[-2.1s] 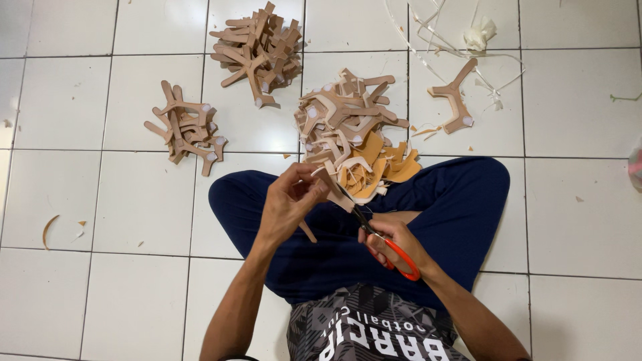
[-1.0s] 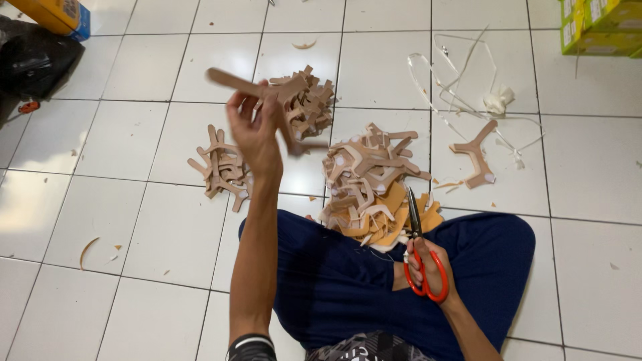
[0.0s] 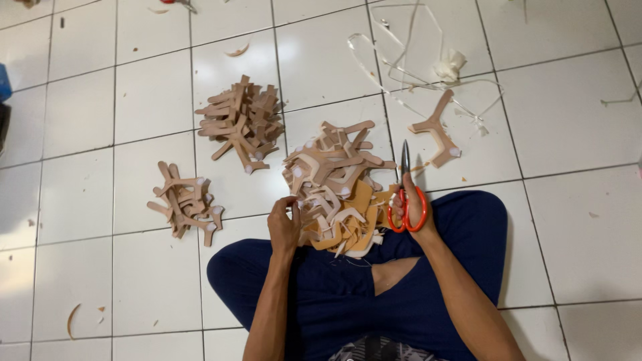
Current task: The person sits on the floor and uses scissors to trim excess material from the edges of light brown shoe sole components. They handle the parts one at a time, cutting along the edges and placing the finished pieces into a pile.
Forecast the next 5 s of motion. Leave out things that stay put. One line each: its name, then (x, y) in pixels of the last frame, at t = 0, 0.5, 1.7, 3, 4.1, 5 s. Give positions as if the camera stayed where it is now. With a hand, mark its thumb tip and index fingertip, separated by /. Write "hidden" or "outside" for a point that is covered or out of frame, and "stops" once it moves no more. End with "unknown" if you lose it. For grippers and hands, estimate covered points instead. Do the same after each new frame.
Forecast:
orange-handled scissors: (406, 189) (381, 204) (375, 268) (415, 230) (376, 272) (375, 282)
light brown branched shoe piece: hidden (332, 160) (331, 222) (369, 238) (335, 257) (333, 237)
left hand: (295, 202)/(294, 198) (339, 167)/(332, 156) (327, 228)/(324, 221) (343, 268)/(321, 230) (328, 254)/(324, 238) (345, 251)/(352, 245)
right hand: (408, 176)/(396, 194) (370, 199)/(378, 215) (380, 267)/(363, 275) (386, 238)/(398, 229) (362, 289)/(381, 267) (356, 273)/(369, 263)

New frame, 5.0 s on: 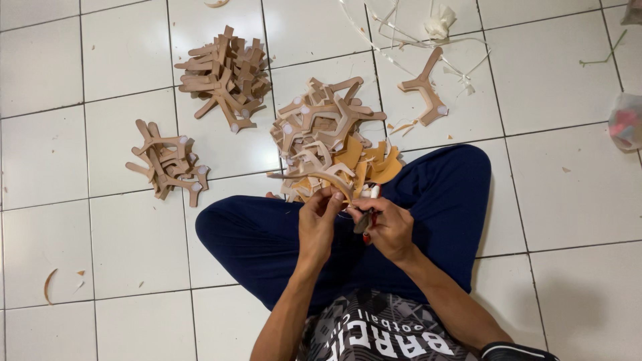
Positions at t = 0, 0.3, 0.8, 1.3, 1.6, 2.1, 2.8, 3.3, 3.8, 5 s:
orange-handled scissors: (367, 221) (378, 220) (366, 242) (369, 244) (390, 192) (371, 216) (378, 217) (370, 234) (381, 211) (366, 234)
light brown branched shoe piece: (326, 180) (322, 188) (297, 164) (297, 168) (339, 180) (343, 183) (333, 196) (331, 201) (340, 173) (279, 194)
left hand: (338, 194)/(344, 191) (339, 200)/(343, 198) (321, 189)/(321, 188) (318, 193)/(319, 191) (345, 214)/(348, 215) (349, 196)/(343, 181) (327, 190)/(326, 189) (325, 193)/(323, 191) (338, 197)/(319, 184) (313, 186)/(311, 170)
right hand: (349, 214)/(362, 202) (355, 211)/(372, 204) (369, 238)/(356, 251) (378, 232)/(359, 256) (367, 201)/(372, 191) (354, 203)/(363, 188) (360, 223)/(362, 213) (374, 232)/(362, 247) (363, 196)/(377, 184) (360, 238)/(361, 249)

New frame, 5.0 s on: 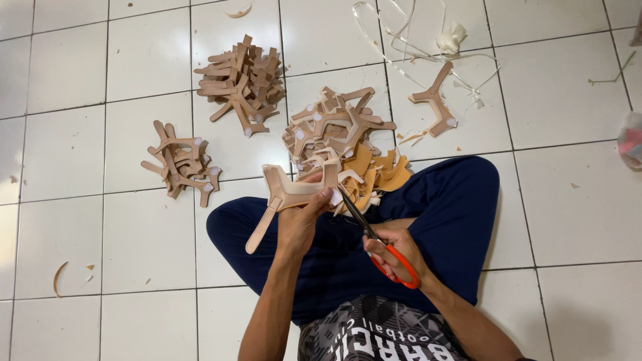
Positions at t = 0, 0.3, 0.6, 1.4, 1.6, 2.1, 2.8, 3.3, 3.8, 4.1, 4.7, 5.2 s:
light brown branched shoe piece: (291, 197) (307, 202) (314, 207) (300, 178) (313, 174) (332, 174) (332, 175) (331, 175) (329, 175) (329, 176) (326, 184) (350, 204)
left hand: (325, 190)/(323, 174) (337, 193)/(334, 180) (344, 200)/(343, 186) (326, 198)/(329, 184) (314, 186)/(307, 169) (328, 197)/(319, 172) (322, 191)/(323, 178) (339, 206)/(337, 194) (332, 192)/(332, 179) (335, 194)/(329, 178) (323, 186)/(319, 170) (340, 202)/(336, 199)
right hand: (369, 243)/(369, 254) (370, 234)/(354, 236) (373, 227)/(363, 239) (378, 237)/(375, 252) (378, 230)/(370, 240) (363, 241)/(357, 247) (363, 243)/(366, 256) (365, 232)/(355, 242) (366, 236)/(363, 251) (366, 233)/(357, 245) (365, 240)/(363, 256) (368, 223)/(354, 231)

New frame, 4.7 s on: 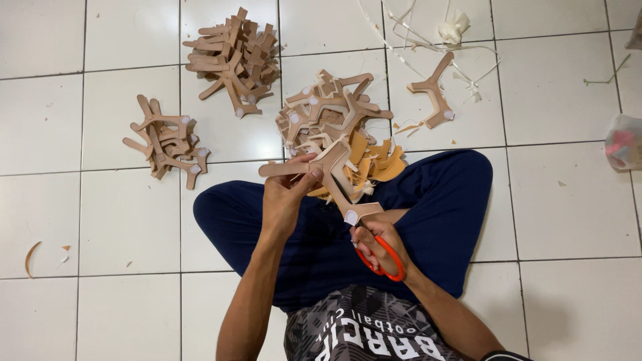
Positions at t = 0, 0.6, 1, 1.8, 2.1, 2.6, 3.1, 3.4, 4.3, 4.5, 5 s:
orange-handled scissors: (363, 230) (364, 218) (367, 215) (376, 217) (367, 230) (369, 233) (367, 235) (372, 225) (390, 169) (382, 159) (376, 160)
light brown branched shoe piece: (323, 170) (346, 192) (338, 189) (307, 178) (314, 183) (316, 187) (319, 200) (323, 193) (220, 69) stops
left hand: (319, 172)/(315, 156) (336, 190)/(332, 186) (328, 189)/(331, 179) (316, 181)/(311, 169) (321, 196)/(313, 182) (320, 192)/(318, 182) (323, 197)/(320, 184) (317, 189)/(313, 176) (247, 118)/(231, 112) (260, 128)/(246, 121) (274, 116)/(268, 112)
right hand: (360, 230)/(356, 246) (364, 213)/(348, 220) (364, 213)/(357, 225) (371, 216)/(365, 227) (365, 240)/(358, 241) (364, 243)/(371, 253) (363, 238)/(361, 250) (362, 226)/(363, 230) (394, 160)/(379, 176) (385, 148)/(371, 165) (374, 152)/(366, 169)

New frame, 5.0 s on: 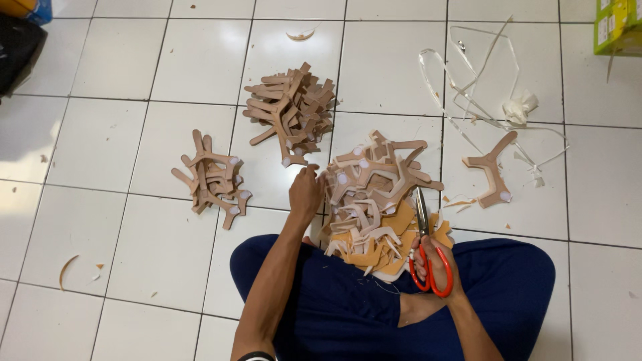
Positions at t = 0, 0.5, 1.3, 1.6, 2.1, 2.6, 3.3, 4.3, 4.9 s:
orange-handled scissors: (426, 243) (424, 241) (428, 240) (433, 240) (442, 254) (414, 209) (488, 211) (455, 200) (425, 191)
light brown branched shoe piece: (405, 178) (405, 178) (405, 178) (405, 178) (405, 178) (406, 181) (480, 177) (476, 159) (476, 159)
left hand: (323, 175)/(317, 169) (326, 128)/(316, 130) (382, 172)/(369, 155) (321, 210)/(315, 203) (364, 235)/(363, 227) (367, 239)/(362, 232) (365, 236)/(359, 229) (387, 234)/(381, 219) (399, 224)/(399, 214)
right hand: (426, 235)/(413, 249) (419, 240)/(410, 249) (425, 235)/(415, 246) (428, 235)/(419, 246) (430, 244)/(429, 264) (401, 207)/(416, 207) (473, 215)/(486, 206) (439, 208)/(456, 200) (416, 194)/(429, 180)

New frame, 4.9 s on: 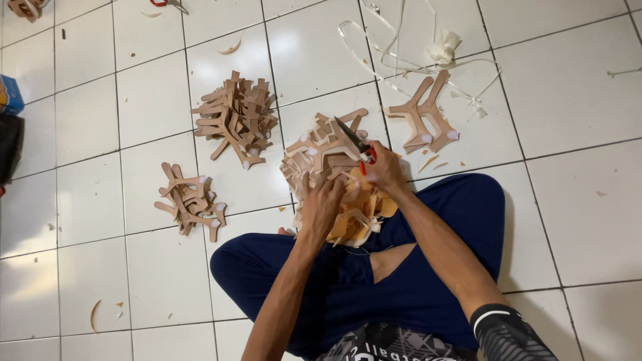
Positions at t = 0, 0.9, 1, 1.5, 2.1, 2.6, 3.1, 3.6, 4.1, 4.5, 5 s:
orange-handled scissors: (363, 152) (344, 233) (342, 235) (354, 209) (383, 187) (374, 192) (355, 203) (355, 219) (351, 221) (348, 214) (307, 208)
light brown branched shoe piece: hidden (305, 195) (305, 196) (318, 198) (349, 192) (312, 174) (298, 181) (292, 179) (291, 177) (286, 172) (272, 195)
left hand: (343, 189)/(340, 180) (296, 199)/(295, 200) (297, 200)/(296, 201) (307, 206)/(306, 202) (318, 214)/(314, 198) (293, 205)/(290, 195) (286, 200)/(285, 190) (282, 199)/(281, 191) (281, 198)/(280, 190) (273, 191)/(273, 180) (254, 194)/(253, 183)
right hand: (356, 158)/(365, 141) (343, 220)/(337, 242) (341, 222)/(334, 245) (345, 214)/(346, 217) (363, 194)/(369, 188) (356, 196)/(359, 193) (341, 208)/(350, 189) (340, 224)/(352, 203) (337, 227)/(350, 207) (336, 224)/(349, 200) (295, 222)/(307, 196)

